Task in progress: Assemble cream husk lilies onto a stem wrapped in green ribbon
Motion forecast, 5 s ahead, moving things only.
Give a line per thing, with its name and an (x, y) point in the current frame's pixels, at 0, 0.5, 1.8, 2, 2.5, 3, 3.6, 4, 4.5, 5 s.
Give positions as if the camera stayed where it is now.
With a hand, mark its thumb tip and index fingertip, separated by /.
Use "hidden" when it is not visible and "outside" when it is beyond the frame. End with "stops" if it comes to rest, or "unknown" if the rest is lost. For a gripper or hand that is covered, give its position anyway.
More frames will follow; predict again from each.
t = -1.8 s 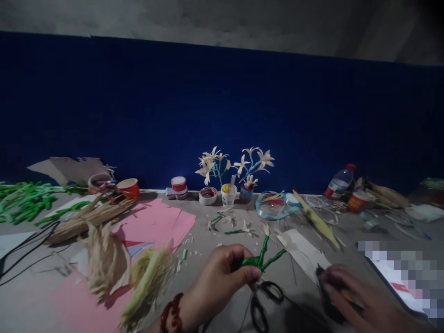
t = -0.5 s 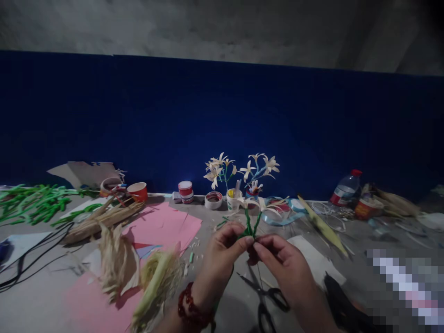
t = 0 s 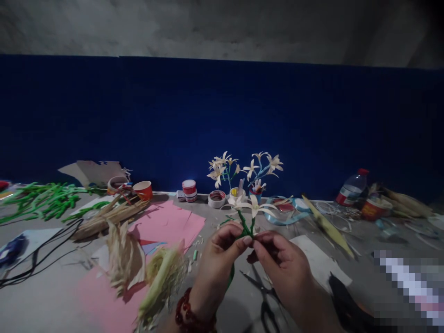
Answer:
cream husk lily sprig with green ribbon-wrapped stem: (249, 230) (247, 233) (243, 237) (244, 234) (245, 235) (245, 235) (245, 235) (244, 234) (245, 232) (249, 221)
left hand: (251, 239)/(243, 239) (247, 244)/(247, 248) (242, 245)/(248, 246) (241, 242)/(247, 250) (242, 245)/(248, 253) (242, 246)/(247, 254) (242, 247)/(249, 250) (241, 245)/(250, 247) (241, 250)/(244, 232) (242, 233)/(248, 224)
right hand: (253, 241)/(251, 245) (255, 246)/(252, 253) (255, 248)/(246, 248) (256, 248)/(248, 252) (252, 245)/(248, 243) (252, 245)/(248, 241) (253, 245)/(251, 246) (254, 244)/(249, 243) (254, 240)/(249, 242) (255, 227)/(253, 229)

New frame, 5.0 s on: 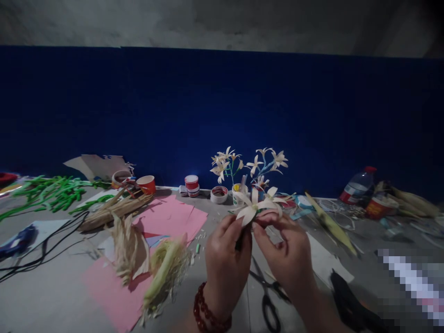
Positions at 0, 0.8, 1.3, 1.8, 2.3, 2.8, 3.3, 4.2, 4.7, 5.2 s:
cream husk lily sprig with green ribbon-wrapped stem: (253, 217) (268, 256) (287, 315) (298, 322) (295, 316) (289, 293) (281, 276) (271, 270) (276, 268) (273, 254)
left hand: (245, 229)/(252, 220) (265, 268)/(262, 261) outside/(283, 325) outside outside (275, 312)/(290, 320) (269, 293)/(281, 315) (278, 290)/(273, 292) (282, 287)/(276, 288) (273, 267)/(270, 276)
right hand: (259, 223)/(257, 226) (272, 262)/(268, 246) (295, 317)/(278, 316) outside outside/(294, 325) (282, 315)/(285, 293) (279, 295)/(276, 275) (271, 287)/(262, 268) (275, 282)/(269, 272) (273, 268)/(271, 259)

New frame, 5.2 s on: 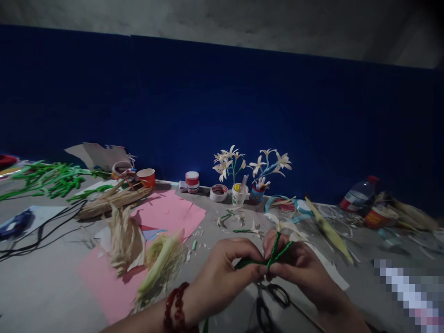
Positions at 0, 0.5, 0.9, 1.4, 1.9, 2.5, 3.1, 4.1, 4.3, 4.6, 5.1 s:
cream husk lily sprig with green ribbon-wrapped stem: (273, 256) (271, 247) (276, 243) (274, 244) (271, 245) (274, 245) (272, 242) (264, 236) (263, 234) (261, 231) (256, 236)
left hand: (273, 270)/(269, 279) (258, 258)/(265, 266) (261, 259)/(270, 269) (261, 259)/(268, 271) (271, 260)/(273, 277) (270, 260)/(269, 270) (262, 261)/(271, 265) (263, 252)/(264, 267) (267, 250)/(266, 265) (262, 246)/(266, 260) (254, 257)/(256, 269)
right hand: (272, 271)/(270, 262) (266, 257)/(268, 261) (266, 254)/(270, 248) (269, 255)/(273, 247) (269, 252)/(270, 250) (271, 254)/(270, 249) (267, 255)/(265, 248) (264, 247)/(267, 251) (265, 243)/(268, 245) (264, 240)/(264, 243) (259, 244)/(257, 242)

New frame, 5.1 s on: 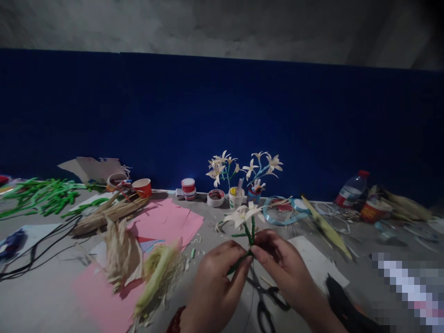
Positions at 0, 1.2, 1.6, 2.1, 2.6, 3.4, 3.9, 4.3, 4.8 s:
cream husk lily sprig with green ribbon-wrapped stem: (251, 239) (249, 234) (250, 240) (259, 248) (260, 250) (249, 237) stops
left hand: (250, 259)/(253, 272) (246, 247)/(246, 247) (252, 255)/(247, 259) (256, 266)/(253, 271) (258, 267)/(254, 275) (252, 250)/(244, 256) (252, 249)/(244, 255) (252, 250)/(243, 259) (256, 251)/(246, 261)
right hand: (254, 246)/(253, 244) (248, 243)/(255, 246) (254, 248)/(258, 241) (260, 256)/(264, 244) (263, 257)/(267, 252) (263, 243)/(257, 238) (252, 243)/(252, 238) (251, 245)/(253, 238) (253, 245)/(256, 241)

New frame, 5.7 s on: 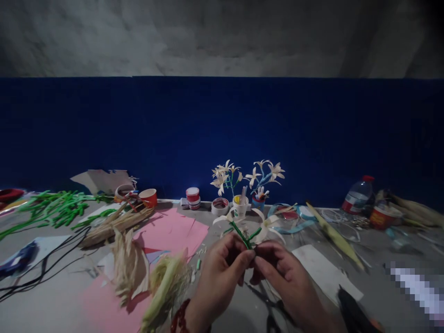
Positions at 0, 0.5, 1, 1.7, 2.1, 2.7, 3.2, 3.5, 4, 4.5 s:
cream husk lily sprig with green ribbon-wrapped stem: (248, 241) (247, 242) (245, 237) (252, 252) (256, 252) (259, 235) (260, 230) (262, 226) (259, 226) (259, 232)
left hand: (254, 248)/(247, 260) (249, 251)/(247, 265) (250, 244)/(242, 254) (257, 262)/(248, 270) (264, 262)/(252, 269) (265, 245)/(256, 253) (256, 240)/(256, 249) (254, 238)/(258, 243) (256, 237)/(258, 248) (264, 243)/(253, 248)
right hand: (257, 258)/(253, 253) (261, 260)/(256, 256) (262, 259)/(257, 257) (261, 258)/(255, 257) (263, 260)/(261, 260) (264, 243)/(263, 244) (263, 239)/(261, 237) (261, 233)/(265, 237) (260, 228)/(268, 234) (258, 240)/(263, 233)

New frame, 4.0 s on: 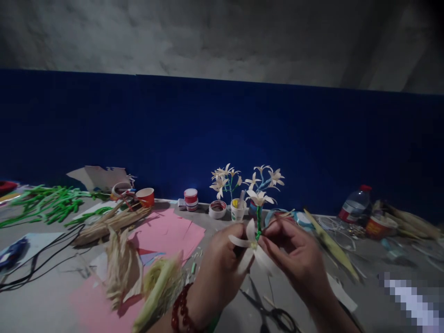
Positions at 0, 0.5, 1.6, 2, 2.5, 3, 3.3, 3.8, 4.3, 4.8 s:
cream husk lily sprig with green ribbon-wrapped stem: (257, 233) (258, 240) (241, 252) (238, 260) (237, 265) (240, 266) (243, 262) (248, 250) (244, 247) (242, 242)
left hand: (255, 245)/(256, 256) (263, 252)/(251, 256) (249, 267)/(244, 269) (244, 269)/(237, 268) (243, 276)/(237, 273) (244, 275)/(240, 277) (249, 271)/(242, 282) (257, 261)/(247, 268) (253, 260)/(242, 265) (249, 260)/(245, 266)
right hand: (259, 236)/(266, 242) (256, 249)/(262, 241) (236, 263)/(246, 256) (243, 273)/(245, 285) (243, 277)/(245, 287) (246, 285)/(252, 296) (248, 268)/(249, 271) (251, 249)/(250, 245) (247, 249)/(248, 250) (247, 251)/(247, 255)

